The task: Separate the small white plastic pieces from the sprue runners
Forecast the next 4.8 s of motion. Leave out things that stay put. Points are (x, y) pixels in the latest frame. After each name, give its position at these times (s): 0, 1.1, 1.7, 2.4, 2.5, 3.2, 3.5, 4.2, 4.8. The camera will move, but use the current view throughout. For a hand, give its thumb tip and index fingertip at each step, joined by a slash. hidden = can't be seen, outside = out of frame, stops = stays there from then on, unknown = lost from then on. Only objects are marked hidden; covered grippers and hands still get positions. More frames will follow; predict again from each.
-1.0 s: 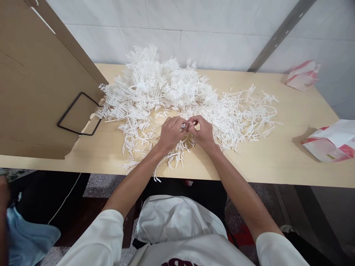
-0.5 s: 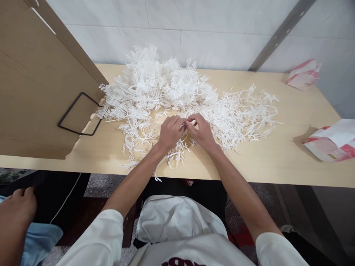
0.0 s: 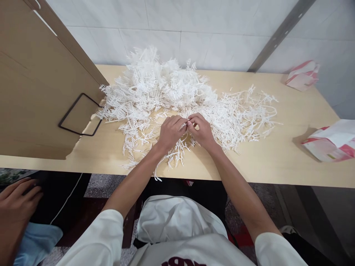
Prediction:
white branched plastic sprue runner: (185, 130) (188, 131) (186, 123) (182, 121) (182, 123) (183, 125) (184, 124) (185, 126) (185, 129)
left hand: (187, 123)/(186, 123) (190, 126)/(189, 129) (187, 117)/(180, 117) (187, 118)/(187, 115) (185, 116)/(184, 114) (187, 118)/(183, 123) (188, 119)/(184, 121) (190, 123)/(186, 125) (191, 122)/(186, 127)
right hand: (188, 123)/(188, 127) (193, 126)/(197, 133) (196, 117)/(200, 126) (186, 121)/(185, 119) (186, 121)/(184, 119) (186, 122)/(185, 121) (187, 120)/(186, 121) (189, 124)/(190, 129) (186, 126)/(188, 132)

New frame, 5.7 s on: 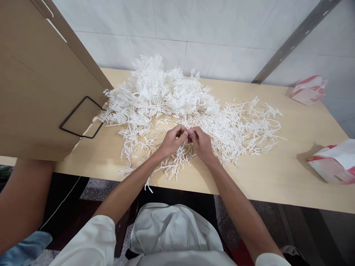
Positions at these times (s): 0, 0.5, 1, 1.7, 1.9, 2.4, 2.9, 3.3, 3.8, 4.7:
white branched plastic sprue runner: (186, 137) (188, 136) (187, 139) (184, 129) (186, 129) (191, 129) (183, 132) (190, 129) (192, 133) (195, 129)
left hand: (190, 132)/(187, 136) (188, 133)/(187, 136) (192, 135)/(188, 139) (178, 121)/(175, 121) (179, 123)/(175, 121) (189, 129)/(185, 124) (181, 130)/(184, 126) (183, 124)/(180, 122) (191, 138)/(187, 139) (188, 133)/(187, 133)
right hand: (189, 131)/(188, 136) (192, 128)/(191, 134) (191, 128)/(191, 137) (192, 127)/(191, 120) (190, 127)/(189, 126) (208, 120)/(211, 116) (182, 137)/(184, 123) (204, 122)/(202, 120) (216, 119)/(212, 115) (223, 117)/(221, 122)

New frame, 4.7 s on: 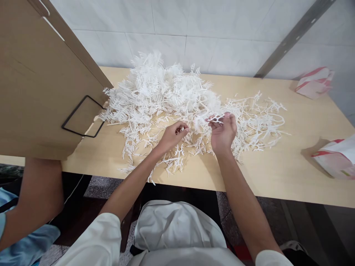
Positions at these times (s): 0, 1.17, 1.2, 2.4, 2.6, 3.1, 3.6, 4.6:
white branched plastic sprue runner: (196, 126) (186, 125) (186, 125) (188, 131) (189, 131) (178, 133) (185, 127) (185, 130)
left hand: (189, 130)/(188, 130) (176, 116)/(178, 117) (176, 116)/(178, 117) (174, 115)/(175, 121) (177, 118)/(179, 122) (174, 116)/(176, 119) (183, 126)/(182, 115) (187, 126)/(185, 127)
right hand: (225, 113)/(222, 118) (197, 127)/(196, 120) (197, 127)/(196, 118) (216, 118)/(211, 112) (219, 117)/(211, 113) (224, 118)/(236, 103) (189, 127)/(189, 123) (190, 125)/(187, 122)

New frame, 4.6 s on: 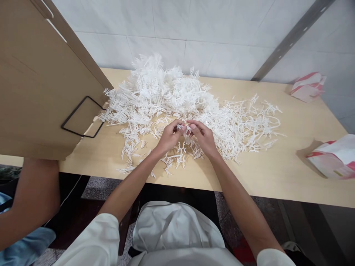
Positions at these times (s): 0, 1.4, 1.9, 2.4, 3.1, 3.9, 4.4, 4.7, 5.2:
left hand: (187, 127)/(185, 128) (189, 137)/(186, 132) (188, 131)/(186, 131) (186, 129)/(184, 130) (186, 126)/(183, 128) (187, 127)/(183, 129) (185, 133)/(185, 132) (187, 128)/(185, 129) (184, 123)/(181, 126)
right hand: (190, 127)/(187, 123) (188, 130)/(187, 136) (186, 130)/(188, 133) (184, 132)/(186, 138) (183, 132)/(187, 135) (184, 130)/(188, 137) (186, 134)/(191, 140) (187, 130)/(190, 135) (186, 130)/(186, 132)

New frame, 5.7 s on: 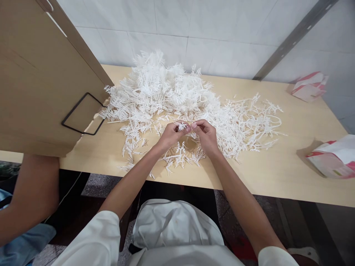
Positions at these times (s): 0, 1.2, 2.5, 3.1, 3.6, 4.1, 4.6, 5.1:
left hand: (194, 129)/(189, 129) (189, 125)/(185, 128) (189, 127)/(188, 127) (194, 130)/(194, 132) (192, 130)/(190, 133) (194, 130)/(193, 134) (191, 125)/(192, 122) (192, 128)/(190, 128)
right hand: (191, 125)/(193, 126) (198, 121)/(194, 125) (194, 125)/(192, 120) (196, 125)/(195, 128) (189, 125)/(191, 130) (194, 124)/(192, 132) (199, 119)/(196, 121) (189, 126)/(191, 127)

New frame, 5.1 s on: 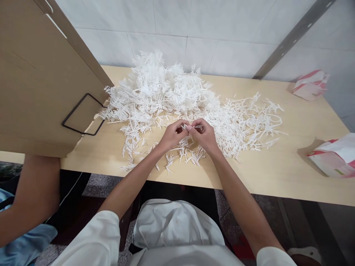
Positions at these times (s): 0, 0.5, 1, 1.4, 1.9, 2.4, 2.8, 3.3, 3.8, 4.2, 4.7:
white branched plastic sprue runner: (189, 130) (186, 131) (187, 132) (189, 134) (188, 136) (188, 135) (190, 137) (192, 129) (188, 132) (187, 132) (189, 130)
left hand: (191, 128)/(189, 127) (188, 129)/(188, 130) (190, 127)/(187, 130) (193, 129)/(188, 132) (191, 131)/(187, 134) (194, 129)/(191, 133) (192, 130)/(191, 135) (192, 127)/(189, 124) (188, 130)/(189, 128) (187, 131)/(185, 133) (191, 128)/(189, 131)
right hand: (188, 125)/(191, 127) (191, 127)/(190, 133) (191, 124)/(188, 131) (191, 126)/(193, 135) (191, 129)/(191, 135) (192, 125)/(195, 134) (192, 124)/(195, 134) (201, 121)/(198, 121) (189, 128)/(188, 131) (192, 130)/(192, 132) (191, 124)/(190, 128)

